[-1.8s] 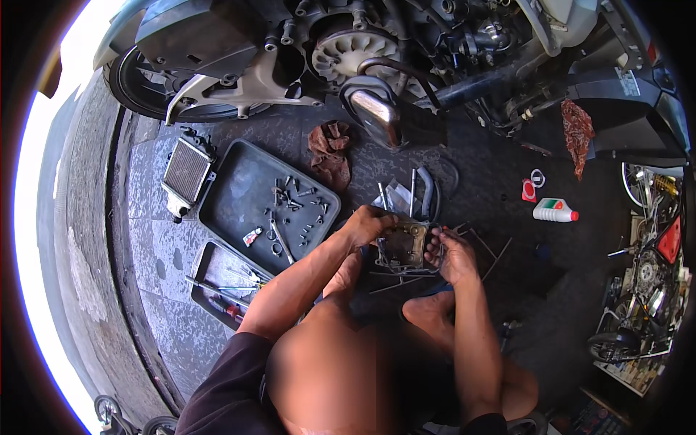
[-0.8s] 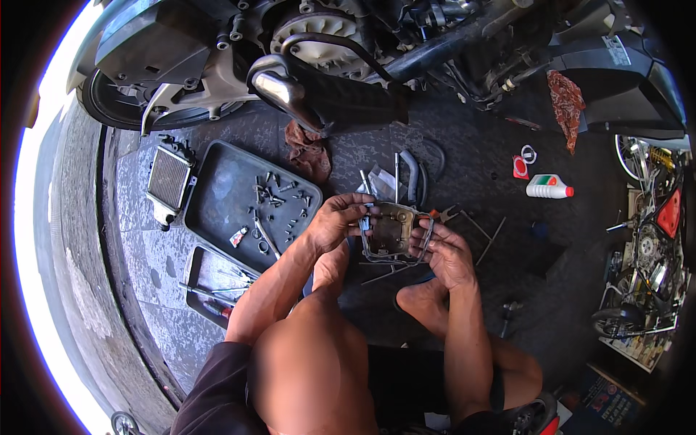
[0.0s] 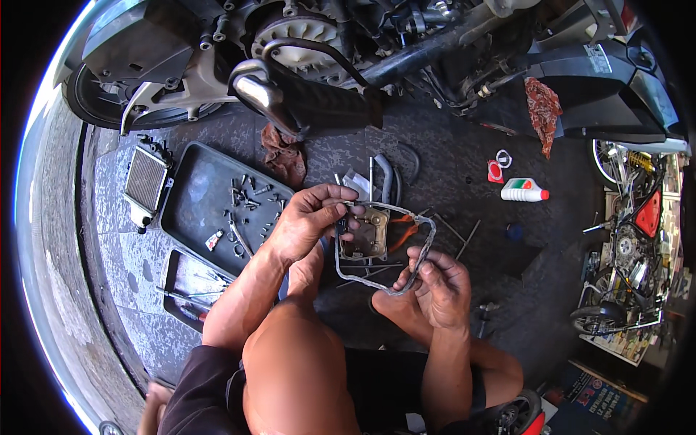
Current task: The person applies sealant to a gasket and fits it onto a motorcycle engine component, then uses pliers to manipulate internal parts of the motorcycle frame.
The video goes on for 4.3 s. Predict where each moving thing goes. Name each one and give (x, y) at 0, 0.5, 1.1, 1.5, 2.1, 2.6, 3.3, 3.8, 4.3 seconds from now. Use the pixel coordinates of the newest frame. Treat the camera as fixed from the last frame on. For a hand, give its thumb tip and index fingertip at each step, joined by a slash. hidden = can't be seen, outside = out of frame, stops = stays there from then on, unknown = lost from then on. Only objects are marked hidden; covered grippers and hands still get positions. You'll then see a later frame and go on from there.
black rubber gasket loop: (385, 246) (391, 251) (379, 247) (377, 246) (366, 232) (376, 235) (362, 237) hidden hidden
metal valve cover: (365, 234) (365, 234) (365, 234) (365, 234) (365, 234) (365, 234) (365, 234) (370, 227) (403, 231)
left hand: (343, 206)/(352, 196) (346, 208)/(359, 199) (358, 212)/(368, 207) (343, 207)/(351, 202) (334, 211)/(344, 203) (346, 222)/(351, 214) (329, 246)/(328, 239) (336, 204)/(344, 210) (396, 193)/(402, 192)
right hand: (422, 266)/(414, 255) (431, 281)/(420, 272) (391, 291)/(403, 274) (400, 281)/(409, 269) (392, 249)/(389, 248) (411, 241)/(410, 234) (385, 236)/(398, 229) (380, 247)/(378, 244) (434, 264)/(442, 239)

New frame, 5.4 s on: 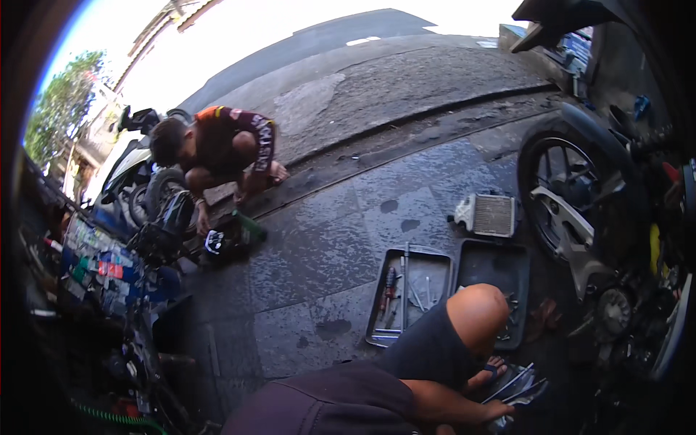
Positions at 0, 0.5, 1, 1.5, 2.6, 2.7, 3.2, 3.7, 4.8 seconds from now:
black rubber gasket loop: hidden outside (521, 433) (504, 421) outside (505, 422) hidden hidden (456, 261)
left hand: (515, 411)/(511, 413) (501, 418)/(503, 408) (516, 433)/(518, 433) (514, 414)/(512, 416) (493, 429)/(485, 434) (501, 417)/(492, 423) (504, 412)/(500, 414) outside (487, 275)/(492, 262)
right hand: outside outside outside (512, 433)/(499, 433) outside unknown

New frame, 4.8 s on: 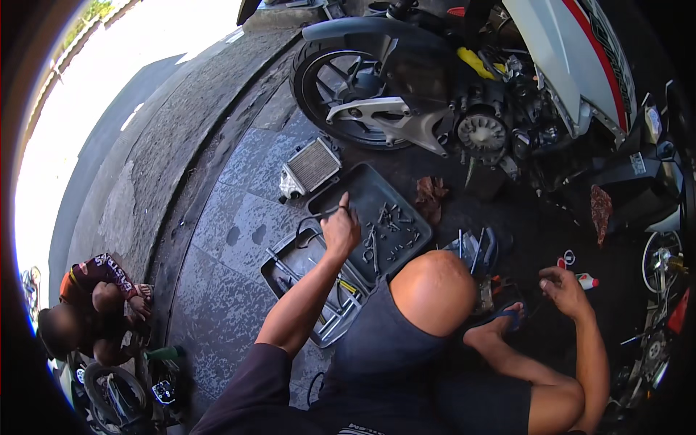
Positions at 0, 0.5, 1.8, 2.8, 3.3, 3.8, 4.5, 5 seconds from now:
black rubber gasket loop: (318, 225) (536, 288) (548, 286) (504, 279) (523, 285) (524, 289) (539, 294) (528, 285)
small crumpled sealant tube: hidden hidden (510, 345) (507, 318) (518, 301) (538, 307) (553, 318) (509, 334)
left hand: (352, 212)/(347, 199) (342, 230)/(338, 231) (555, 312)/(547, 317) (499, 267)/(506, 279) (508, 263)/(520, 278) (502, 271)/(513, 286) (521, 288)/(525, 290) (525, 298)/(526, 296)
right hand: (544, 285)/(542, 275) (551, 299)/(550, 290) (570, 322)/(566, 316) (524, 306)/(520, 304) (553, 288)/(546, 283) (565, 294)/(558, 290) (576, 302)/(569, 300) (547, 303)/(549, 299)

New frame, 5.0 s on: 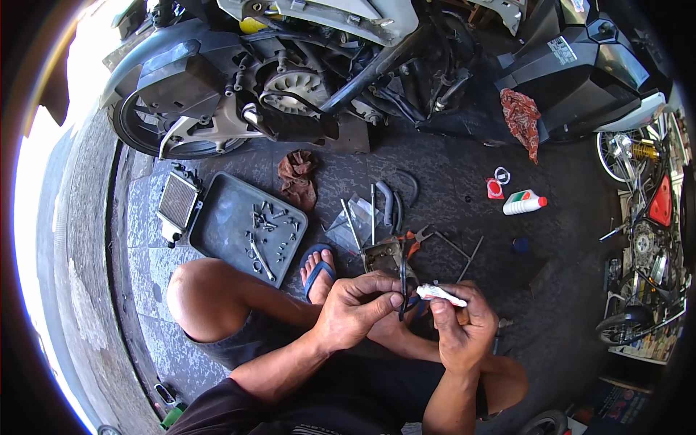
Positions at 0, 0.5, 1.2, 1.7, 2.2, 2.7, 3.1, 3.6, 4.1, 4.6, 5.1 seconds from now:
small crumpled sealant tube: (440, 295) (428, 301) (424, 304) (423, 319) (419, 318) (422, 320) (419, 322) (420, 321) (428, 320) (440, 316) (438, 318)
left hand: (400, 299)/(405, 292) (399, 301)/(403, 291) (396, 301)/(401, 293) (391, 297)/(397, 290) (390, 297)/(397, 292) (381, 293)/(389, 292) (377, 294)/(384, 289) (379, 293)/(389, 292) (377, 296)/(387, 294) (368, 298)/(378, 288) (364, 295)/(373, 290)
right hand: (435, 301)/(439, 292) (423, 305)/(430, 298) (418, 310)/(426, 299) (415, 320)/(421, 312) (414, 321)/(421, 313) (416, 322)/(423, 316) (412, 326)/(418, 319) (411, 324)/(419, 318) (421, 320)/(429, 316) (432, 318)/(437, 315) (431, 320)/(435, 317)

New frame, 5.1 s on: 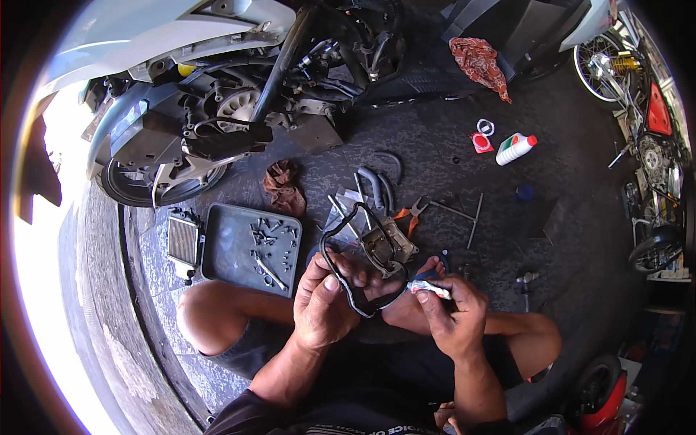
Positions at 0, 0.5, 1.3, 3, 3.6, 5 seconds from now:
black rubber gasket loop: (363, 260) (359, 262) (342, 270) (362, 239) (364, 239) (365, 248)
small crumpled sealant tube: (428, 288) (431, 290) (404, 261) (425, 275) (409, 281) (407, 291)
left hand: (333, 279)/(344, 273) (320, 278)/(335, 268) (313, 242)/(333, 240) (357, 264)/(364, 254) (363, 267)/(369, 261) (354, 270)/(362, 261)
right hand: (421, 291)/(427, 288) (424, 291)/(426, 289) (398, 269)/(393, 264) (421, 277)/(420, 270) (402, 284)/(409, 279) (400, 297)/(408, 289)

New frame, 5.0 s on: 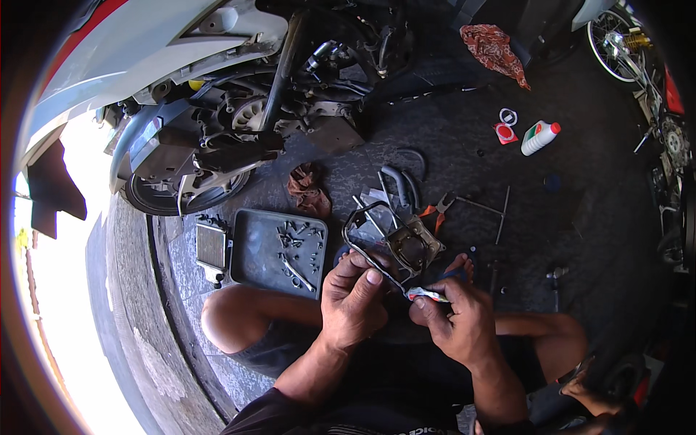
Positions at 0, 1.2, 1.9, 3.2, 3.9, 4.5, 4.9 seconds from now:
black rubber gasket loop: (383, 250) (377, 250) (382, 259) (396, 271) (398, 278) (402, 280) (403, 281)
small crumpled sealant tube: (427, 294) (436, 290) (439, 269) (429, 246) (427, 229) (430, 230) (430, 234)
left hand: (372, 273)/(380, 263) (367, 278)/(376, 272) (368, 293)/(382, 285) (379, 307)/(391, 303) (386, 317)/(398, 315) (386, 317)/(402, 317) (388, 316)/(404, 315)
right hand: (420, 299)/(428, 291) (429, 294)/(433, 291) (430, 274)/(436, 269) (423, 249)/(427, 242) (420, 231)/(429, 233) (421, 232)/(431, 235) (422, 237)/(429, 241)

